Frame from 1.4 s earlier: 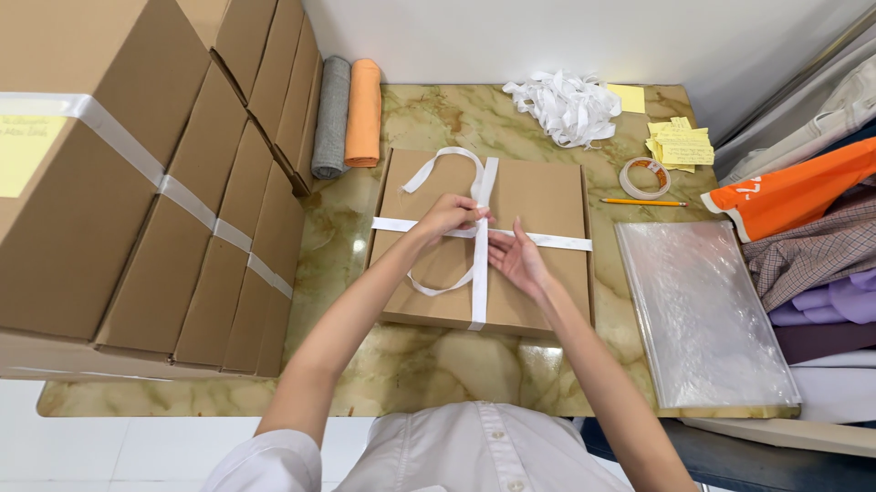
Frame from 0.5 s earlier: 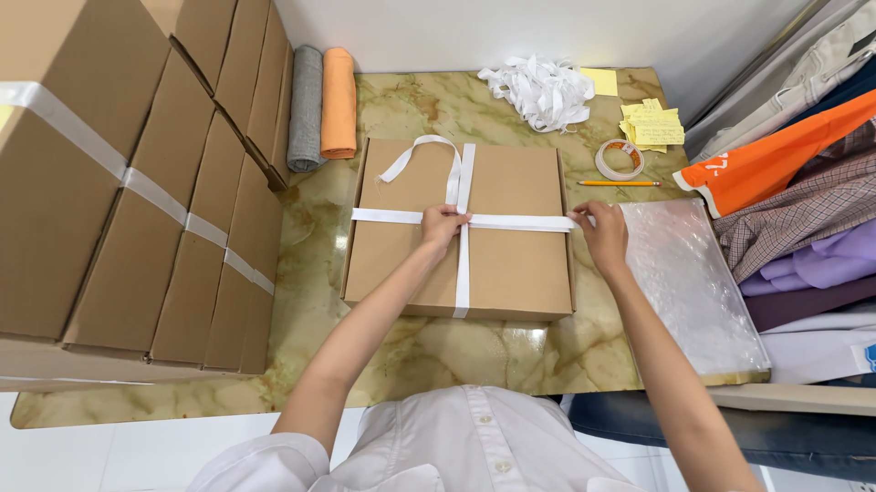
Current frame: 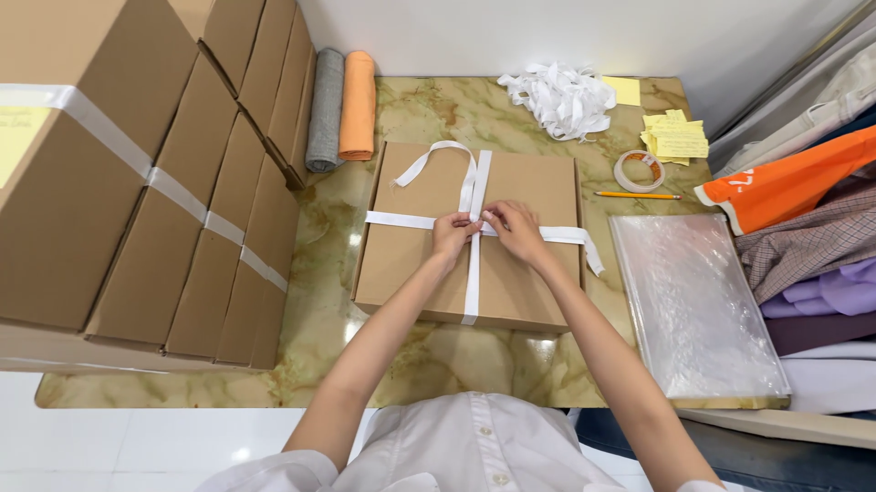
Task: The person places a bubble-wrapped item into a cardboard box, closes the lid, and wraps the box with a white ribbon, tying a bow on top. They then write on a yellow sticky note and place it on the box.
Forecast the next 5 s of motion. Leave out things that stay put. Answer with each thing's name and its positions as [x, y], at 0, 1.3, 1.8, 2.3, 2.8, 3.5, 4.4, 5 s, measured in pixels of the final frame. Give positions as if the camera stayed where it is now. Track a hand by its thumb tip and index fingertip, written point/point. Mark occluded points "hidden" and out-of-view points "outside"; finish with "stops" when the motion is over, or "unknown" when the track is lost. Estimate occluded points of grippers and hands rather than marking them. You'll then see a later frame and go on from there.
left hand: [486, 222]/[479, 215] [477, 232]/[472, 222] [469, 232]/[470, 223] [417, 215]/[410, 200] [334, 215]/[321, 201] [451, 214]/[457, 215] [346, 224]/[344, 194] [463, 210]/[448, 205]
right hand: [484, 213]/[482, 210] [488, 233]/[476, 229] [493, 235]/[482, 236] stops

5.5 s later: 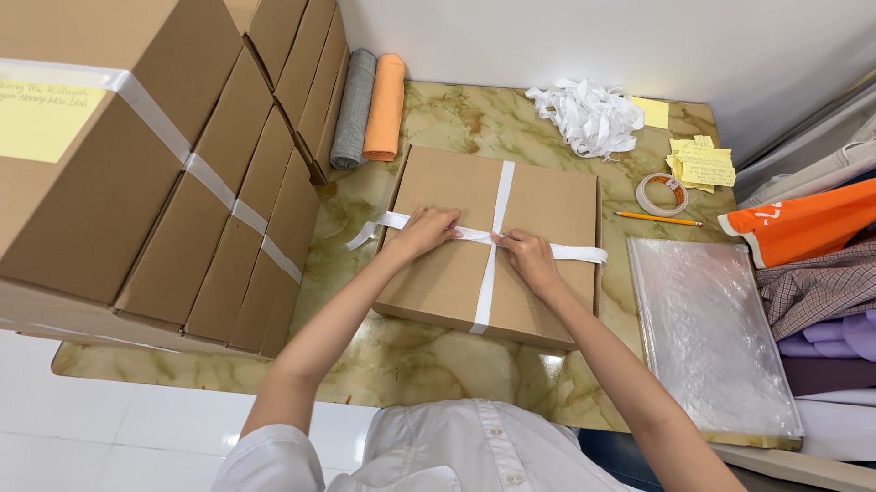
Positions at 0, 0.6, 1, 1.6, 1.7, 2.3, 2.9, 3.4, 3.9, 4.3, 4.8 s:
left hand: [461, 233]/[451, 229] [450, 283]/[434, 282] [473, 258]/[472, 263] [479, 234]/[475, 244] [482, 238]/[475, 248] [478, 205]/[486, 205] [486, 195]/[487, 197] [492, 199]/[491, 199] [499, 200]/[501, 196] stops

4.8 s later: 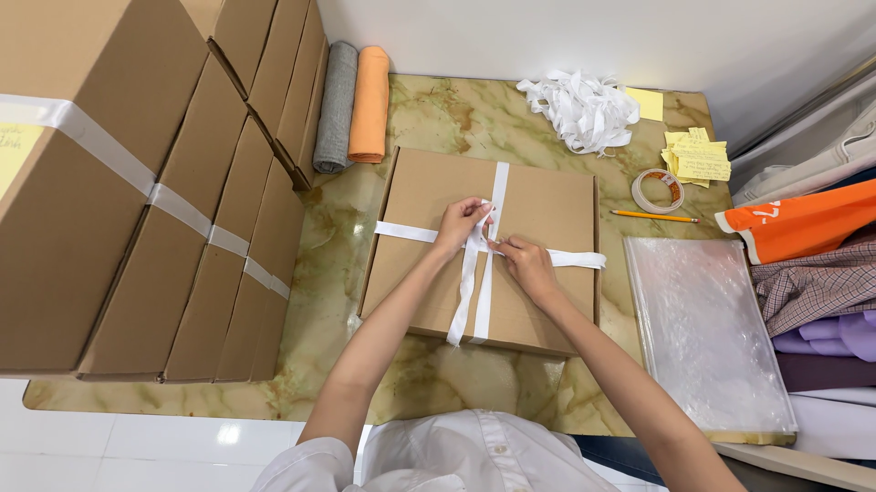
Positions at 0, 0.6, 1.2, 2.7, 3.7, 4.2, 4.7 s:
white ribbon: [486, 245] [486, 246] [489, 245] [489, 262] stops
left hand: [492, 206]/[494, 207] [490, 213]/[474, 204] [492, 212]/[493, 219] [489, 240]/[490, 246] [479, 225]/[484, 230] [494, 230]/[493, 227] [496, 237]/[494, 229]
right hand: [504, 249]/[493, 253] [506, 251]/[493, 253] [512, 240]/[497, 238] [524, 247]/[517, 246] [509, 230]/[501, 220] [500, 230]/[494, 217] [497, 235]/[504, 222]

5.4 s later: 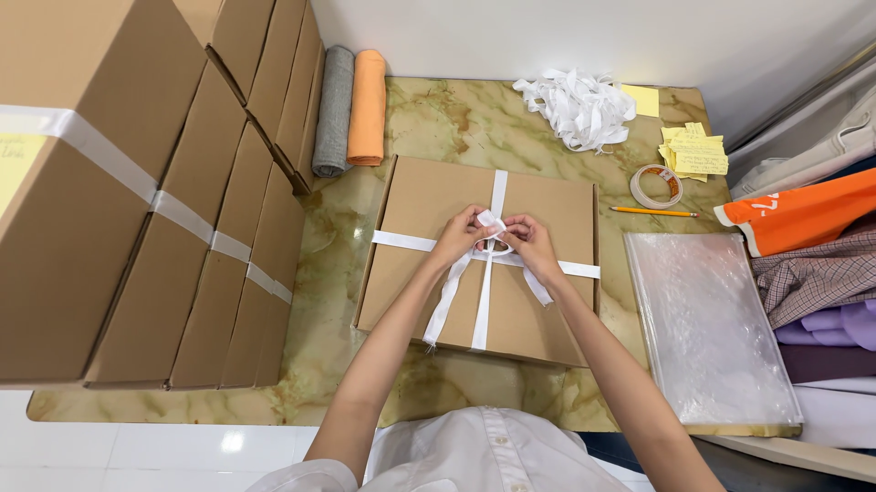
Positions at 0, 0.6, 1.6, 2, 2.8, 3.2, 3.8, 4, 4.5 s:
left hand: [497, 229]/[492, 217] [494, 226]/[489, 225] [492, 236]/[500, 230] [490, 232]/[496, 224] [488, 219]/[487, 228] [450, 225]/[445, 230] [443, 232]/[436, 224] [463, 249]/[452, 242] [493, 257]/[494, 247]
right hand: [496, 235]/[502, 221] [487, 228]/[491, 218] [500, 226]/[494, 225] [515, 235]/[506, 235] [506, 241]/[493, 243] [536, 246]/[529, 247] [554, 258]/[537, 250] [532, 245]/[535, 248] [513, 282]/[506, 276]

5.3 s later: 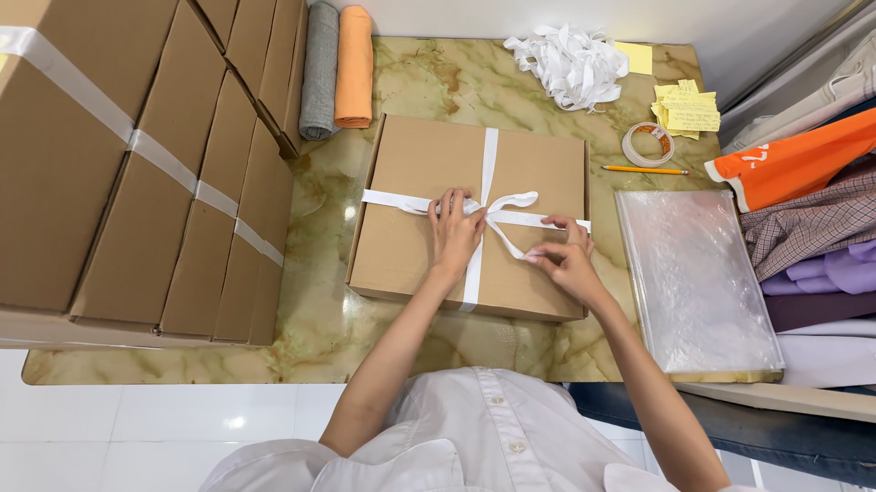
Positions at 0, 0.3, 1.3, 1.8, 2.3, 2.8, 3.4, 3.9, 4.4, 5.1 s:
white ribbon: [487, 213] [484, 212] [474, 211] [478, 210] [478, 209] [475, 208] [479, 207] [470, 202] stops
yellow pencil: [645, 169] [645, 169] [645, 169] [645, 169] [645, 169] [645, 169] [645, 169] [645, 169] [637, 157] [668, 116]
left hand: [481, 220]/[484, 213] [459, 207]/[459, 191] [435, 243]/[432, 242] [452, 182]/[440, 186] [450, 191]/[447, 188] [443, 189]/[443, 187] [430, 173]/[433, 172] [531, 143]/[533, 142] [563, 112]/[556, 108] [559, 97]/[545, 100]
right hand: [527, 261]/[527, 255] [560, 234]/[547, 206] [485, 215]/[482, 210] [523, 196]/[527, 188] [513, 199]/[520, 205] [522, 194]/[528, 200] [532, 195]/[536, 199] [647, 185]/[636, 199] [640, 176]/[636, 163] [668, 96]/[659, 87]

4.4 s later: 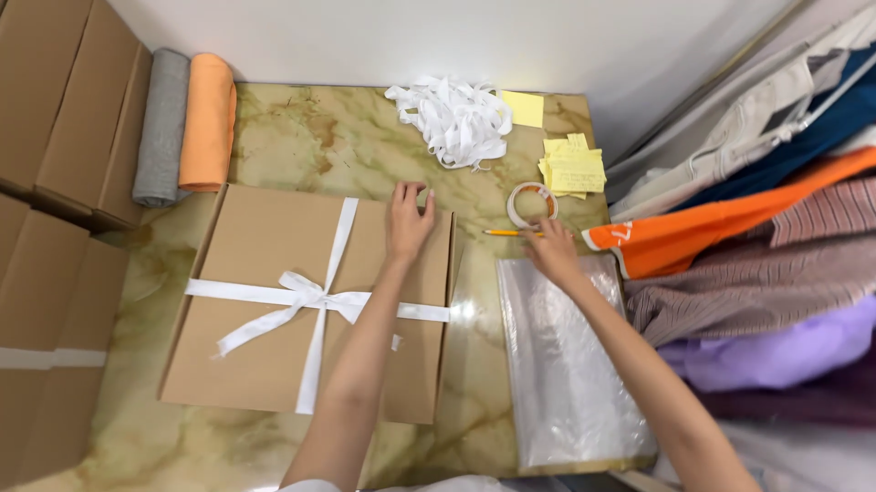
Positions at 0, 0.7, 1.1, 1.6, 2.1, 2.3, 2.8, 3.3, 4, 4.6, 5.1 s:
yellow pencil: [523, 232] [545, 196] [577, 166] [538, 123] [583, 150] [594, 162] [579, 173] [585, 173] [620, 157] [647, 135] [572, 166]
yellow sticky note with handwriting: [576, 171] [576, 171] [576, 171] [576, 171] [576, 171] [576, 171] [571, 184] [575, 189] [596, 183] [635, 160] [577, 186]
left hand: [430, 194]/[424, 189] [429, 175]/[415, 177] [417, 170]/[404, 181] [414, 167]/[405, 178] stops
right hand: [528, 252]/[524, 238] [547, 173]/[538, 163] [561, 134]/[535, 147] [521, 137]/[539, 114] [563, 159]/[577, 147] [579, 165]/[589, 155] [568, 190]/[576, 168] [573, 191]/[581, 168] [593, 168]/[609, 152] [624, 133]/[627, 134] [562, 180]/[572, 161]

